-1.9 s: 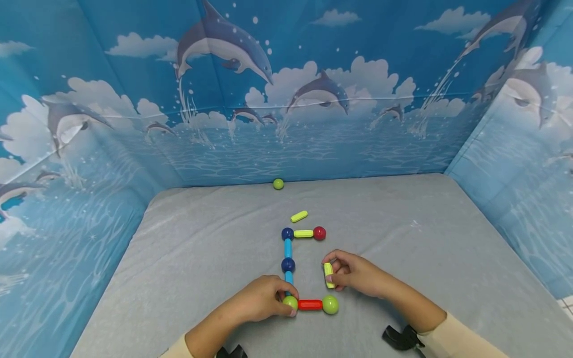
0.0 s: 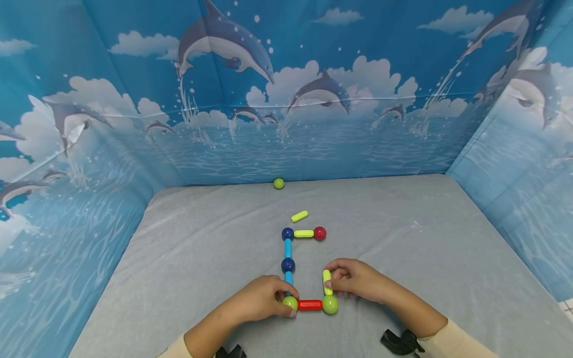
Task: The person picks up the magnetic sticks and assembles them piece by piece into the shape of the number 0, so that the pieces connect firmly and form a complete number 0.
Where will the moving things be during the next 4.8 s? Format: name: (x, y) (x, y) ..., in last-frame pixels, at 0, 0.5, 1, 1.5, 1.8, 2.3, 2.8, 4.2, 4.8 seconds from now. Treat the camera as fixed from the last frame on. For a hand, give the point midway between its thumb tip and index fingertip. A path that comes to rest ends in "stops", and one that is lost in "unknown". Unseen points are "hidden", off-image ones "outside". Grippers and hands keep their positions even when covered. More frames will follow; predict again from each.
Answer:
green magnetic ball: (278, 184) (278, 184) (278, 184) (278, 184) (278, 184) (278, 184) (279, 184) (278, 194) (292, 210)
left hand: (307, 309) (308, 307) (286, 254) (278, 211) (275, 199) (280, 187) (284, 183) (288, 193) (302, 208)
right hand: (333, 277) (336, 281) (337, 283) (337, 286) (337, 286) (336, 289) stops

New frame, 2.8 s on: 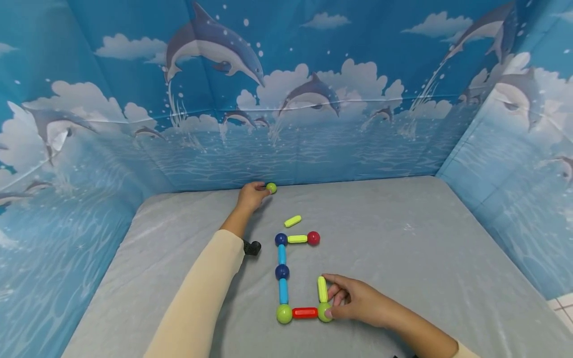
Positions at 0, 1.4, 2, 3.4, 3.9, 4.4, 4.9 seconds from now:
green magnetic ball: (271, 188) (270, 198) (285, 213) (315, 265) (320, 269) stops
left hand: (276, 187) (281, 197) (295, 211) (326, 265) stops

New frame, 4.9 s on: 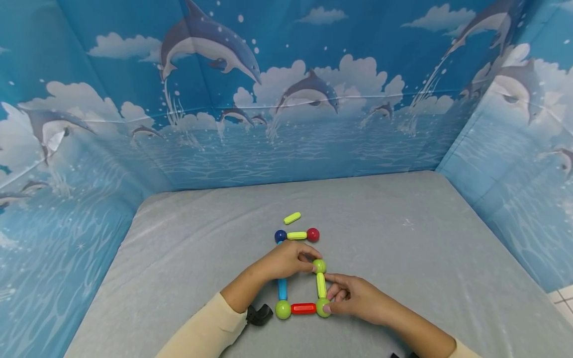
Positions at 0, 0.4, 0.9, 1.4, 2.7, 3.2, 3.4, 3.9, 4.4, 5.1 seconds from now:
yellow magnetic stick: (292, 218) (292, 218) (292, 218) (292, 218) (291, 214) (295, 211) (297, 215) (303, 233) (311, 245) (315, 246)
left hand: (328, 265) (325, 256) (306, 226) (298, 214) (300, 216) (303, 213) (304, 218) (313, 236) (322, 249) (322, 255)

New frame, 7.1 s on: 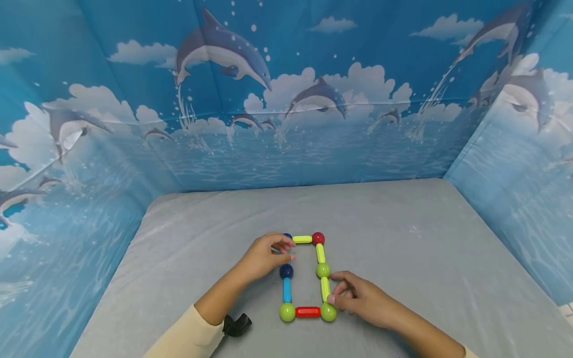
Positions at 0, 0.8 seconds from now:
left hand: (304, 251) (300, 269)
right hand: (337, 287) (328, 270)

